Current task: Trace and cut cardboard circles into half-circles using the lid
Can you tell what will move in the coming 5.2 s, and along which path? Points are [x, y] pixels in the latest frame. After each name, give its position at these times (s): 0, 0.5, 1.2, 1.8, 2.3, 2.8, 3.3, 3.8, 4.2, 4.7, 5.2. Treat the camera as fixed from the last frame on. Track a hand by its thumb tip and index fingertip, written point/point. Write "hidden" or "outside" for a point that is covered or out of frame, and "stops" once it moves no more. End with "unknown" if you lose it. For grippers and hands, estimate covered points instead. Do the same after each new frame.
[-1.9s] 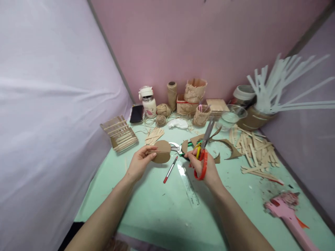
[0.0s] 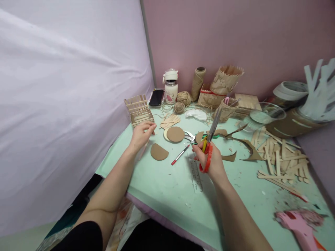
scissors with red and yellow handles: [209, 142] [208, 142] [213, 141] [209, 142] [218, 187] [225, 189] [234, 196] [241, 198] stops
cardboard disc with one flat edge: [159, 152] [159, 152] [159, 152] [160, 150] [190, 182] [185, 183] [182, 166] [182, 161] [177, 158] [177, 159] [175, 152]
full cardboard circle: [175, 135] [176, 135] [189, 140] [186, 144] [196, 177] [189, 185] [183, 168] [185, 164] [183, 164] [183, 165] [181, 155]
left hand: [157, 127]/[158, 131] [182, 142]/[178, 124] [194, 152]/[189, 124] [164, 158]/[163, 146] [186, 194]/[194, 176] [184, 205]/[190, 176] [184, 180]/[188, 163] [183, 183]/[190, 153] [180, 176]/[186, 153] [178, 161]/[185, 148] [175, 158]/[183, 150]
right hand: [192, 145]/[198, 149] [191, 144]/[198, 149] [194, 141]/[202, 145] [192, 143]/[200, 147] [199, 182]/[206, 188] [221, 194]/[231, 203] [232, 204]/[239, 202] [215, 188]/[218, 178] [181, 174]/[185, 154] [182, 174]/[185, 155] [187, 163]/[189, 146]

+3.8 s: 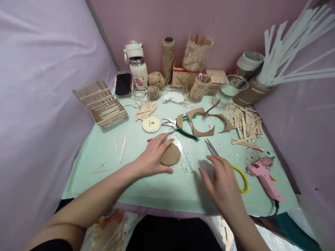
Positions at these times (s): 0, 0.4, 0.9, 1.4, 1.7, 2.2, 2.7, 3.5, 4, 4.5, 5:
cardboard disc with one flat edge: [169, 154] [163, 154] [163, 154] [159, 148] [160, 149] [162, 148] [164, 147] [164, 149] [164, 155] [164, 161] [165, 157]
full cardboard circle: [172, 154] [169, 154] [170, 155] [166, 146] [166, 144] [166, 145] [167, 145] [167, 146] [160, 150] [170, 160] [171, 157]
left hand: [173, 173]/[175, 141] [169, 167]/[170, 142] [164, 152]/[168, 137] [160, 151]/[167, 140] [164, 152]/[166, 145] [167, 152]/[165, 146] [165, 151]/[167, 146] [165, 152]/[166, 149] [161, 152]/[166, 146] [165, 162]/[169, 154] [166, 158]/[171, 141]
right hand: [204, 168]/[205, 158] [170, 165]/[169, 144] [170, 164]/[170, 144] [173, 153]/[172, 135] [168, 152]/[172, 135] [170, 149]/[166, 144] [169, 149]/[165, 141] [169, 150]/[165, 141] [182, 166]/[179, 150] [165, 174]/[169, 144] [165, 165]/[174, 143]

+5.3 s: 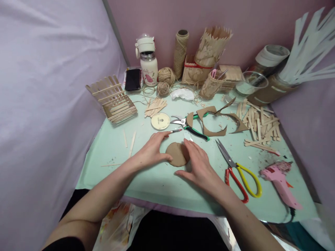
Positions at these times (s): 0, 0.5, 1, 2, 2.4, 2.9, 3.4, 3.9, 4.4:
left hand: [173, 160]/[172, 133] [173, 167]/[176, 139] [175, 166]/[177, 141] [172, 166]/[177, 143] [172, 161]/[172, 147] [182, 176]/[178, 158] [184, 187]/[177, 158] [182, 186]/[177, 158] [169, 171]/[164, 149]
right hand: [177, 169]/[183, 139] [181, 167]/[179, 141] [180, 166]/[177, 139] [179, 166]/[174, 137] [179, 166]/[173, 137] [180, 166]/[173, 139] [180, 165]/[173, 139] [181, 170]/[175, 152] [177, 166]/[175, 156]

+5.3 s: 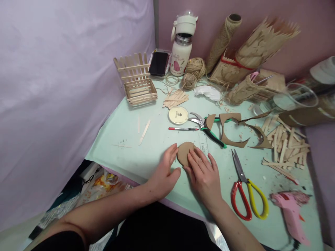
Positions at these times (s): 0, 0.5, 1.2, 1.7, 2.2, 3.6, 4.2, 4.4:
full cardboard circle: [189, 153] [188, 151] [193, 157] [193, 157] [194, 156] [202, 157] stops
red pen: [183, 129] [183, 129] [183, 129] [183, 129] [183, 129] [181, 128] [218, 151] [214, 150]
left hand: [177, 167]/[177, 144] [182, 164]/[188, 156] [183, 165]/[188, 156] [182, 166]/[188, 155] [182, 167]/[187, 155] [186, 169]/[190, 153] [189, 159]/[192, 153] [190, 158]/[192, 154]
right hand: [186, 164]/[186, 155] [186, 164]/[185, 155] [191, 164]/[186, 134] [190, 165]/[184, 136] [192, 165]/[190, 134] [193, 129]/[190, 131] [212, 149]/[211, 150] [208, 147]/[207, 149]

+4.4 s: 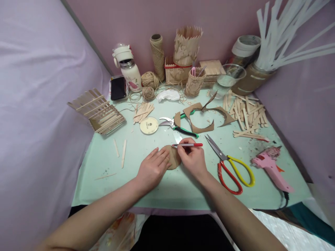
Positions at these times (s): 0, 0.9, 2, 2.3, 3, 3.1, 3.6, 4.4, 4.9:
cardboard disc with one flat edge: [169, 157] [168, 157] [168, 157] [168, 157] [168, 157] [168, 158] [148, 150] [142, 147] [142, 147]
full cardboard circle: [173, 157] [173, 157] [173, 157] [173, 157] [173, 157] [173, 157] [173, 157] [171, 157] [178, 136]
red pen: [188, 145] [186, 146] [188, 160] [190, 172] [202, 178] [203, 176] [199, 156] [160, 124] [160, 124]
left hand: [170, 162]/[171, 157] [169, 162]/[172, 157] [169, 162]/[171, 156] [170, 162]/[171, 157] [171, 164]/[172, 155] [175, 168]/[172, 150] [156, 157]/[147, 136] [172, 160]/[165, 147] [179, 135]/[175, 128]
right hand: [180, 145]/[180, 147] [178, 146]/[178, 148] [180, 157]/[179, 159] [182, 167]/[179, 168] [191, 172]/[191, 174] [192, 170]/[191, 172] [191, 151]/[186, 149] [186, 135]/[176, 126] [226, 174]/[235, 174]

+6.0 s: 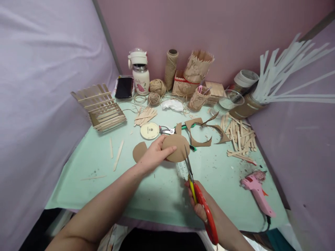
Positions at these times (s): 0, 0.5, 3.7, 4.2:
full cardboard circle: [175, 149] [176, 150] [176, 157] [177, 157]
left hand: [177, 146]/[175, 140] [178, 147]/[175, 142] [180, 156]/[178, 152] [180, 155]/[178, 152]
right hand: [192, 203]/[185, 190] [194, 199]/[183, 188] [187, 191]/[186, 202] [186, 191]/[187, 204]

